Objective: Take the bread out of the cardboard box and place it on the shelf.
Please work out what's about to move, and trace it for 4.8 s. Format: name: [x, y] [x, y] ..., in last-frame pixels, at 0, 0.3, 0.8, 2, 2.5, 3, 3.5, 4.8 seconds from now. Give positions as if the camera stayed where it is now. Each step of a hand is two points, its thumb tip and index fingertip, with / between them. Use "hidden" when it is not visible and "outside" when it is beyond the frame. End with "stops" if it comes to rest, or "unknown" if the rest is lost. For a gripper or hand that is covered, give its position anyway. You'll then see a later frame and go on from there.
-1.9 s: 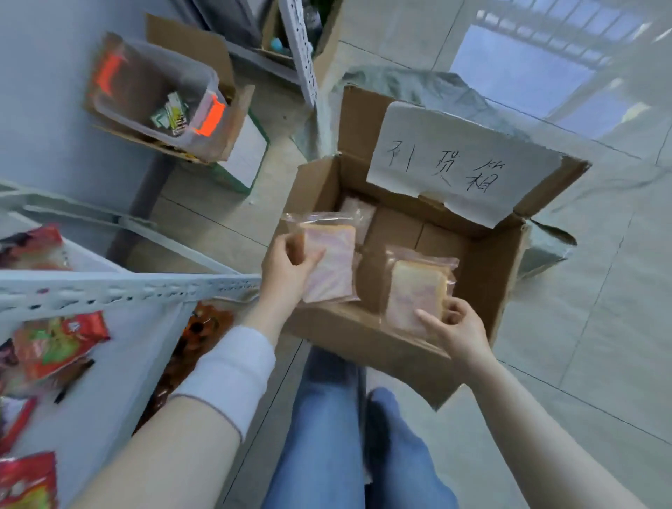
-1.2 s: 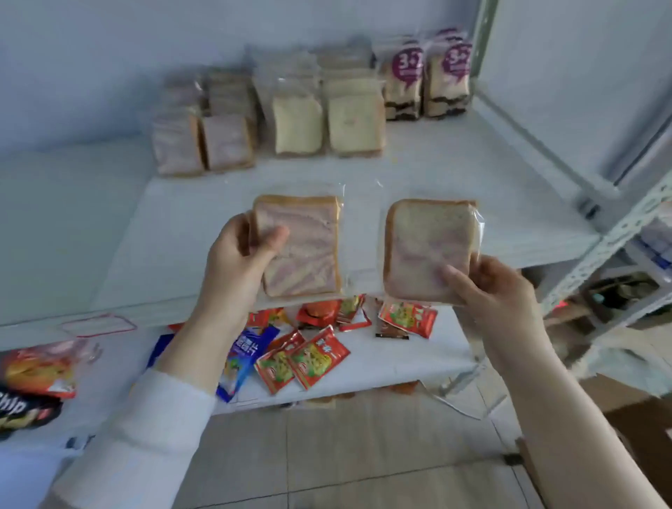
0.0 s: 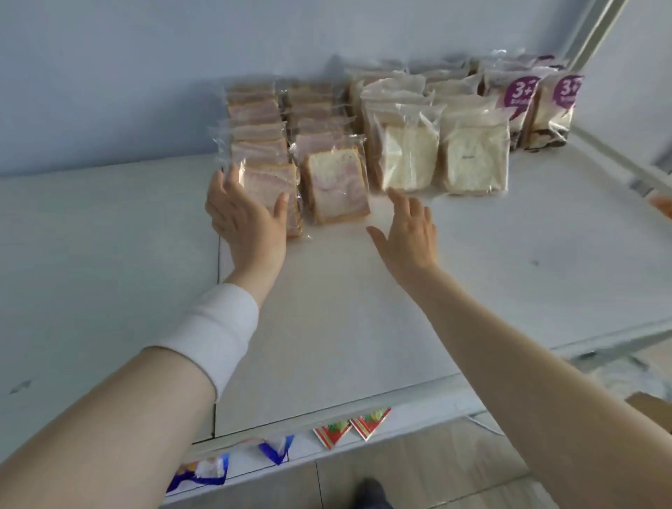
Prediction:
purple swirl bread packet: [269, 197] [246, 124] stops
pale purple swirl bread packet: [651, 460] [651, 460] [651, 460] [659, 474] outside outside [291, 275] [267, 187]
purple swirl bread packet: hidden hidden outside outside outside outside [412, 252] [350, 211]
left hand: [279, 193]/[230, 164] [512, 283]/[529, 259] outside outside/[651, 448] outside outside [281, 268]/[257, 254] [242, 174]/[218, 148]
right hand: [371, 223]/[393, 185] [608, 305]/[617, 264] outside outside outside outside [421, 264]/[437, 260] [282, 208]/[267, 154]

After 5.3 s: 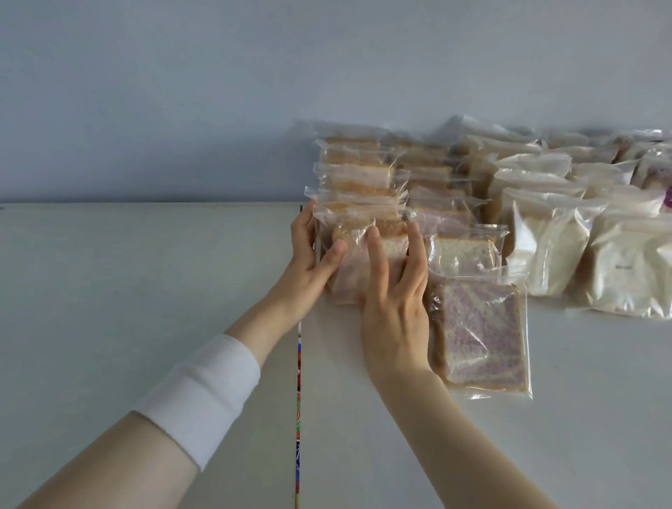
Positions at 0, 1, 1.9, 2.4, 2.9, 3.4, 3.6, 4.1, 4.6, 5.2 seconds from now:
purple swirl bread packet: [464, 253] [464, 253] [457, 214] [463, 207] stops
pale purple swirl bread packet: [363, 258] [355, 260] [355, 260] [357, 263] [372, 263] [369, 254] [374, 256] [382, 259] stops
purple swirl bread packet: [480, 335] [473, 330] [446, 261] [453, 261] [454, 258] [447, 252] [448, 252] [449, 251] [444, 248] [451, 248]
left hand: [348, 230]/[313, 202] [476, 244]/[484, 197] [515, 218]/[463, 184] [365, 273]/[405, 191] [369, 271]/[353, 162] [373, 260]/[318, 218] [393, 264]/[318, 215] [368, 293]/[385, 190] [370, 291]/[390, 188] [370, 286]/[382, 185]
right hand: [386, 285]/[381, 229] [456, 376]/[518, 290] [439, 292]/[481, 254] [441, 294]/[483, 262] [436, 285]/[501, 237] [425, 276]/[485, 244] [422, 282]/[486, 238] [425, 280]/[480, 241] [423, 281]/[490, 232] [433, 279]/[479, 254]

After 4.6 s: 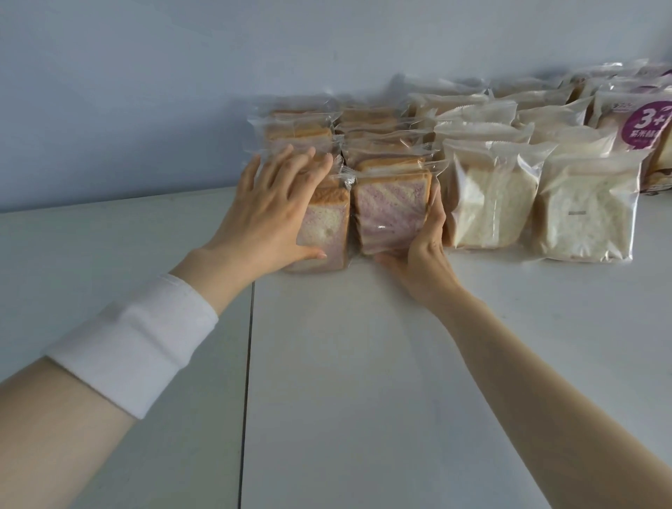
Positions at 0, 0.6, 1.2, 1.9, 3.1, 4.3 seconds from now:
pale purple swirl bread packet: [321, 228] [320, 225] [321, 229] [324, 227] [301, 174] hidden
purple swirl bread packet: [392, 212] [400, 212] [392, 212] [394, 210] [396, 226] hidden
white bread packet: [491, 198] [491, 198] [491, 198] [491, 198] [474, 185] [483, 211]
white bread packet with date stamp: [586, 210] [586, 210] [586, 210] [586, 210] [586, 210] [563, 181]
left hand: [317, 261]/[322, 157] [317, 256]/[313, 154] [319, 259]/[318, 158] [323, 258]/[319, 159] [468, 192]/[479, 103] [565, 183]/[564, 106]
right hand: [375, 247]/[436, 190] [385, 244]/[429, 214] [380, 249]/[425, 203] [373, 242]/[424, 205] [469, 232]/[511, 156] [545, 209]/[590, 159]

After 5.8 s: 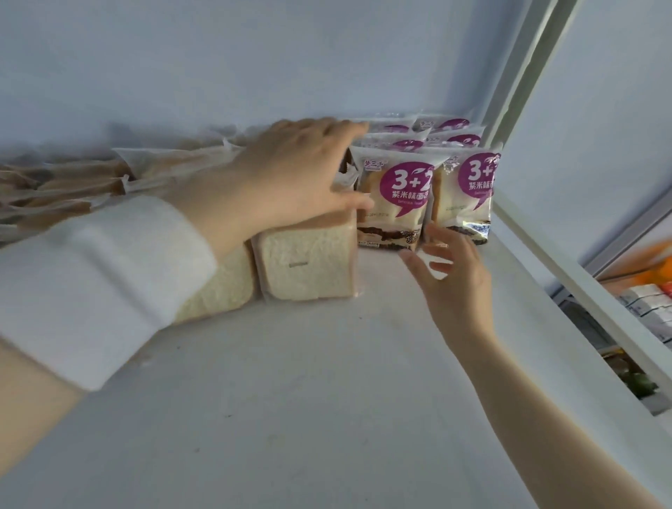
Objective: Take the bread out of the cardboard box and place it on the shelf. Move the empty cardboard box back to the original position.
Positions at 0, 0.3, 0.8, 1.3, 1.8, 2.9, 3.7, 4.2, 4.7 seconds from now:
purple-label 3+2 bread packet: [394, 198] [393, 199] [394, 196] [406, 198] [414, 183] [414, 183] hidden hidden hidden
left hand: [382, 206]/[371, 113] [416, 180]/[414, 118] [402, 192]/[399, 130] [447, 187]/[446, 105] [462, 177]/[460, 123] [450, 280]/[450, 231] unknown
right hand: [398, 251]/[424, 222] [398, 224]/[421, 194] [385, 228]/[415, 187] [465, 234]/[509, 205] [448, 219]/[461, 179] [517, 316]/[536, 258] unknown

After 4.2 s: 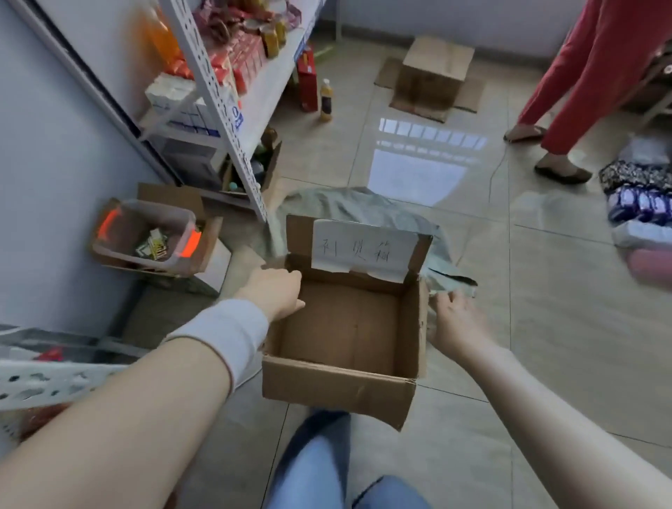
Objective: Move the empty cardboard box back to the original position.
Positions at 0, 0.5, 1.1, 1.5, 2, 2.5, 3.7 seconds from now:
cardboard box with paper label: [346, 325] [346, 323] [356, 354] [323, 490] outside hidden outside
left hand: [307, 293]/[296, 276] [275, 297]/[267, 291] [249, 356]/[242, 352] outside unknown
right hand: [428, 325]/[437, 291] [415, 316]/[423, 311] [437, 335]/[437, 329] [405, 410]/[398, 391] outside unknown

